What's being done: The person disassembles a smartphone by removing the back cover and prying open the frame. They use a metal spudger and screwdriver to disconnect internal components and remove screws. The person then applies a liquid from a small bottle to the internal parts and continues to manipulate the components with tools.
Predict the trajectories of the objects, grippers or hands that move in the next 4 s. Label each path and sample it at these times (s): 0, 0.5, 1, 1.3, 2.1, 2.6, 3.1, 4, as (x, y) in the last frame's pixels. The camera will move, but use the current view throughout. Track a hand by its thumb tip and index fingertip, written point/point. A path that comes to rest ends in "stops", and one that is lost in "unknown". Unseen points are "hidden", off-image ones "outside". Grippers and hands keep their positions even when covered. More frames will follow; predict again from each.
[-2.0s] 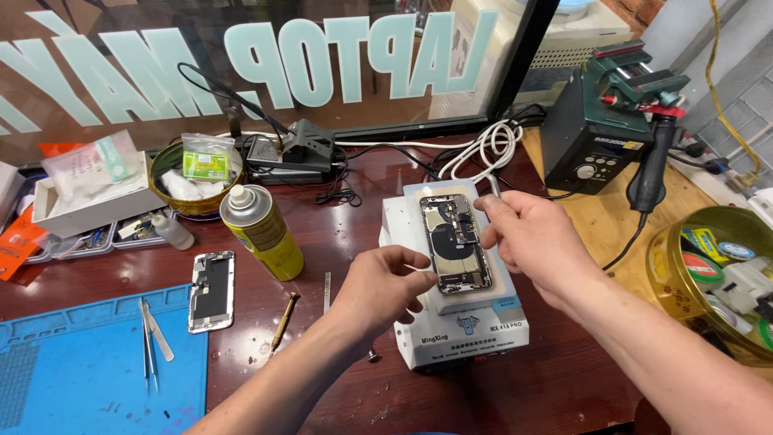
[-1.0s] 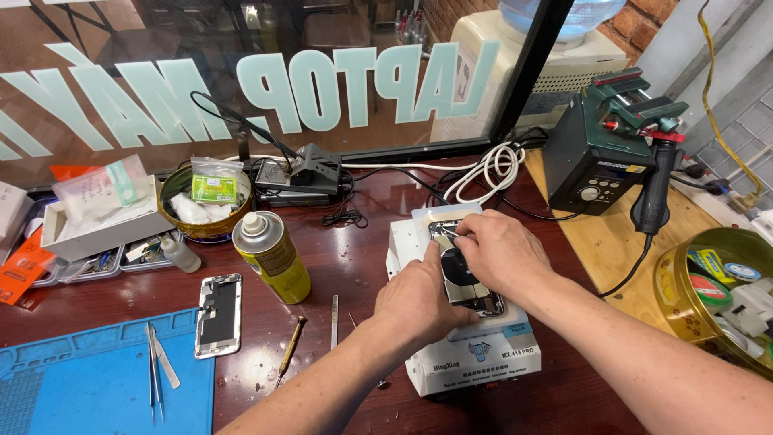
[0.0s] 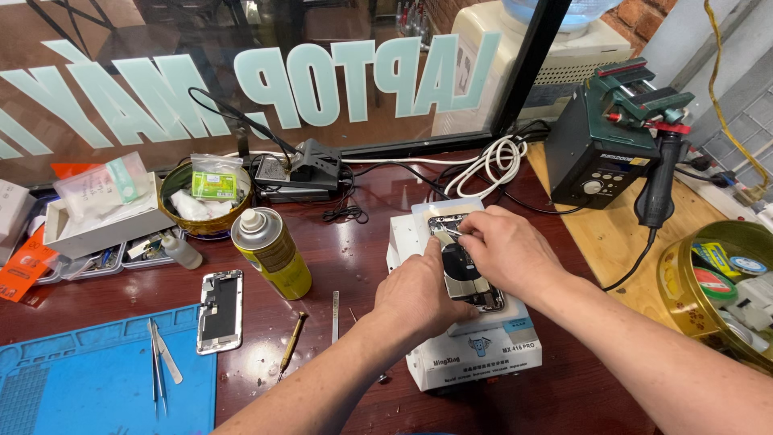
slim metal tweezers: hidden (469, 212) (459, 210) (463, 206) (467, 208) (467, 212) (483, 217) (306, 365)
left hand: (474, 320)/(428, 239) (474, 319)/(425, 238) (472, 318)/(427, 245) (472, 318)/(426, 239) (474, 311)/(426, 240) (434, 233)/(436, 221) (438, 225)/(437, 225) (314, 365)/(309, 368)
right hand: (463, 240)/(465, 234) (479, 217)/(471, 209) (476, 215)/(468, 208) (477, 207)/(466, 203) (478, 209)/(469, 204) (481, 213)/(473, 207) (493, 224)/(488, 221) (344, 295)/(343, 287)

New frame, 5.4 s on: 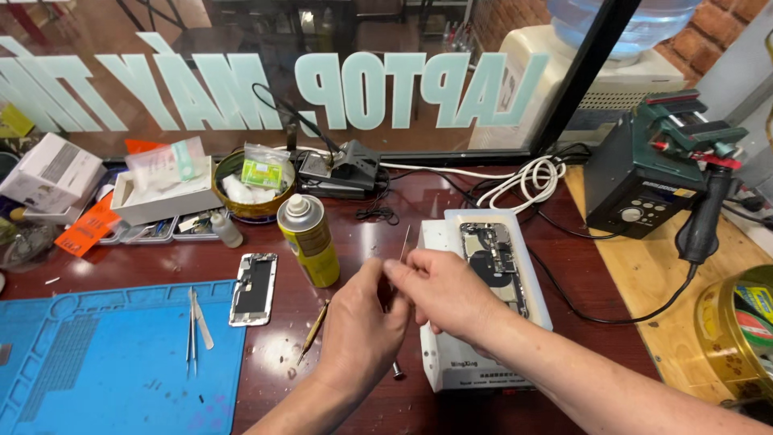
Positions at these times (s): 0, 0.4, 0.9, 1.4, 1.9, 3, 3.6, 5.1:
small translucent dropper bottle: (226, 230) (226, 230) (220, 231) (238, 229) (444, 250) (464, 244) (457, 253) hidden
flat metal pry blade: (403, 247) (390, 243) (519, 194) (562, 219) (539, 241) (537, 246) (538, 246) (505, 195)
left hand: (404, 290)/(394, 285) (260, 255)/(258, 260) (236, 239)/(213, 234) (252, 249)/(237, 228) (448, 263)/(431, 239) (462, 256)/(446, 231) (456, 266)/(443, 244) (408, 250)/(403, 236)
right hand: (389, 268)/(400, 297) (388, 237)/(375, 247) (521, 186)/(504, 192) (573, 210)/(554, 213) (554, 233)/(536, 236) (552, 239)/(535, 242) (552, 238)/(535, 241) (510, 186)/(506, 191)

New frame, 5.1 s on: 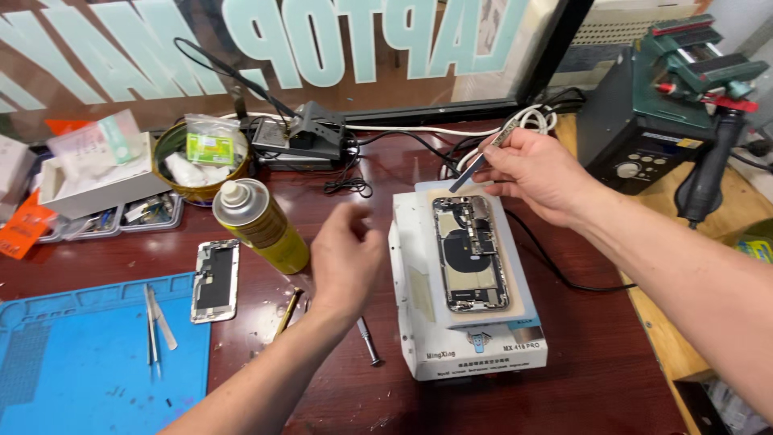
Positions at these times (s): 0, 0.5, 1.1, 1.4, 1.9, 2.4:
flat metal pry blade: (482, 157) (476, 155) (462, 163) (457, 165) (455, 168) (452, 169)
left hand: (370, 230)/(365, 213) (433, 207)/(437, 188) (430, 207)/(434, 201) (439, 212)/(436, 205) (441, 207)/(439, 208) (445, 204)/(442, 210)
right hand: (487, 148)/(482, 153) (480, 146)/(472, 151) (460, 159)/(460, 165) (456, 163)/(455, 168) (453, 168)/(453, 174) (449, 173)/(454, 178)

